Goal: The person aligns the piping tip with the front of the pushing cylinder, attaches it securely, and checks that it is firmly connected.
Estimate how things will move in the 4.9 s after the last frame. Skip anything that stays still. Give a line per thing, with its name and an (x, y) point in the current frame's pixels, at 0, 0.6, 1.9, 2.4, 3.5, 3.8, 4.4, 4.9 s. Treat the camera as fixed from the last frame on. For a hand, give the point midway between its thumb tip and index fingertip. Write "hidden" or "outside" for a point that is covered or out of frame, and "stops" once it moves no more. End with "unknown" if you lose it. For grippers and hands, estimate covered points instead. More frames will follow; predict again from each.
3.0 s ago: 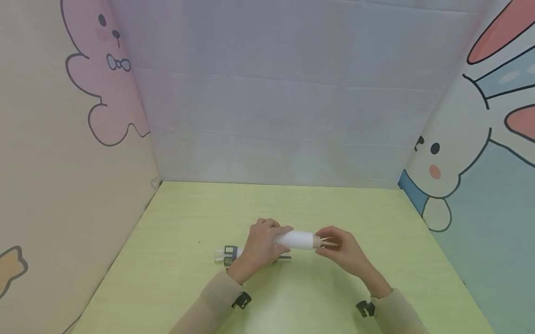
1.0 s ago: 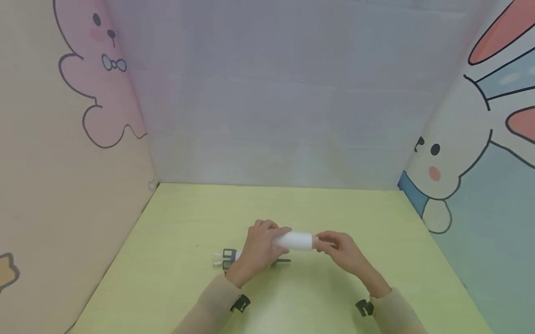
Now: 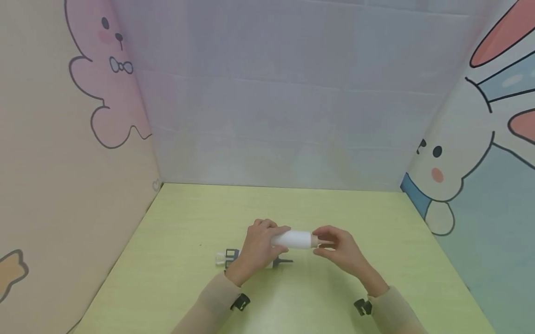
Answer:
white pushing cylinder: (287, 238) (288, 239) (291, 239) (300, 239) (323, 246) (326, 253) (328, 256) (329, 258)
beige piping tip: (318, 241) (320, 241) (323, 242) (331, 243) (355, 249) (358, 256) stops
left hand: (288, 240) (288, 240) (292, 241) (300, 240) (320, 247) (324, 252) (326, 256) (327, 258)
right hand: (312, 243) (312, 241) (315, 243) (323, 242) (348, 248) (350, 253) (351, 256) (351, 258)

